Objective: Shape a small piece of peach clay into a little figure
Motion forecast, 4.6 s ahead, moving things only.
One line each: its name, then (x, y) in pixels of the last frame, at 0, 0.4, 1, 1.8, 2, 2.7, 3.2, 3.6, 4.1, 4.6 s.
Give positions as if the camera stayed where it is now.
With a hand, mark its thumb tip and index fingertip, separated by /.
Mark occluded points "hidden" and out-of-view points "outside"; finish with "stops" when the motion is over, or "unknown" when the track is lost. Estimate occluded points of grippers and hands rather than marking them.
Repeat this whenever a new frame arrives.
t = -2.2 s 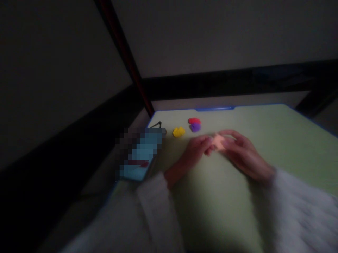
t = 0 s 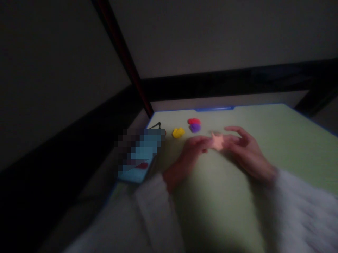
peach clay star: (217, 142) (219, 144) (220, 142) (218, 146) (218, 145) (217, 146) (218, 151) (219, 152) (218, 152) (217, 147)
left hand: (213, 142)/(214, 145) (216, 143)/(215, 149) (217, 144)/(217, 145) (215, 145)/(215, 148) (214, 145)/(214, 150) (213, 145)/(214, 147) (216, 152)/(211, 156) (214, 143)/(215, 144) (215, 145)/(216, 147) (210, 135)/(212, 140)
right hand: (222, 144)/(226, 129) (223, 143)/(225, 128) (225, 140)/(229, 126) (220, 144)/(220, 140) (219, 145)/(218, 144) (219, 143)/(219, 145) (219, 146)/(223, 151) (219, 147)/(217, 144) (218, 152)/(214, 139) (218, 148)/(219, 136)

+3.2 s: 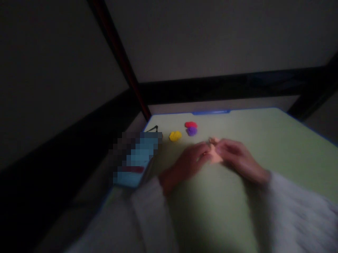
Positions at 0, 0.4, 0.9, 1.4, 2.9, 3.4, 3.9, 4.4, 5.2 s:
peach clay star: (214, 154) (215, 155) (214, 155) (213, 150) (210, 147) (212, 144) (211, 148) (212, 151) (211, 155)
left hand: (212, 155)/(207, 160) (211, 146)/(211, 147) (212, 148)/(212, 150) (206, 138)/(209, 143) (201, 139)/(200, 150) (204, 141)/(205, 144) (211, 145)/(213, 143) (214, 151)/(210, 147) unknown
right hand: (215, 149)/(219, 154) (215, 150)/(214, 148) (214, 155)/(211, 142) (214, 151)/(215, 139) (212, 152)/(216, 139) (216, 148)/(219, 134) (214, 151)/(215, 136) (215, 150)/(216, 138) (215, 152)/(215, 139)

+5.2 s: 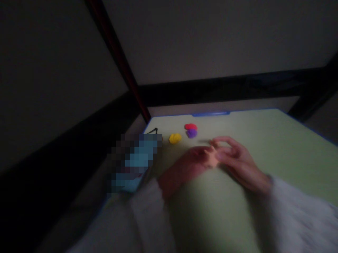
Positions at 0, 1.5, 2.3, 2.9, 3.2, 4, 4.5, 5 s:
peach clay star: (212, 158) (211, 156) (212, 156) (211, 156) (218, 151) (214, 147) (211, 151) (211, 150)
right hand: (215, 155)/(216, 141) (212, 155)/(215, 143) (213, 156)/(215, 143) (214, 156)/(216, 143) (220, 145)/(222, 138) (218, 145)/(221, 138) (214, 149)/(216, 145) (216, 146)/(216, 143)

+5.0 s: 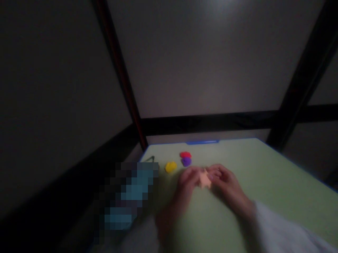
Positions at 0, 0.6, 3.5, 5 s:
peach clay star: (204, 179) (206, 182) (204, 181) (205, 189)
right hand: (208, 176)/(209, 173) (209, 178)/(208, 173) (206, 181)/(204, 174) (205, 188)/(203, 175)

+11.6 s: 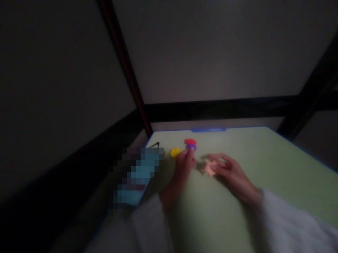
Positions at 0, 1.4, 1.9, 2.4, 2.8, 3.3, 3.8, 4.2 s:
peach clay star: (210, 169) (210, 162) (211, 163) (210, 161) (211, 163) (212, 162) (212, 170) (212, 164)

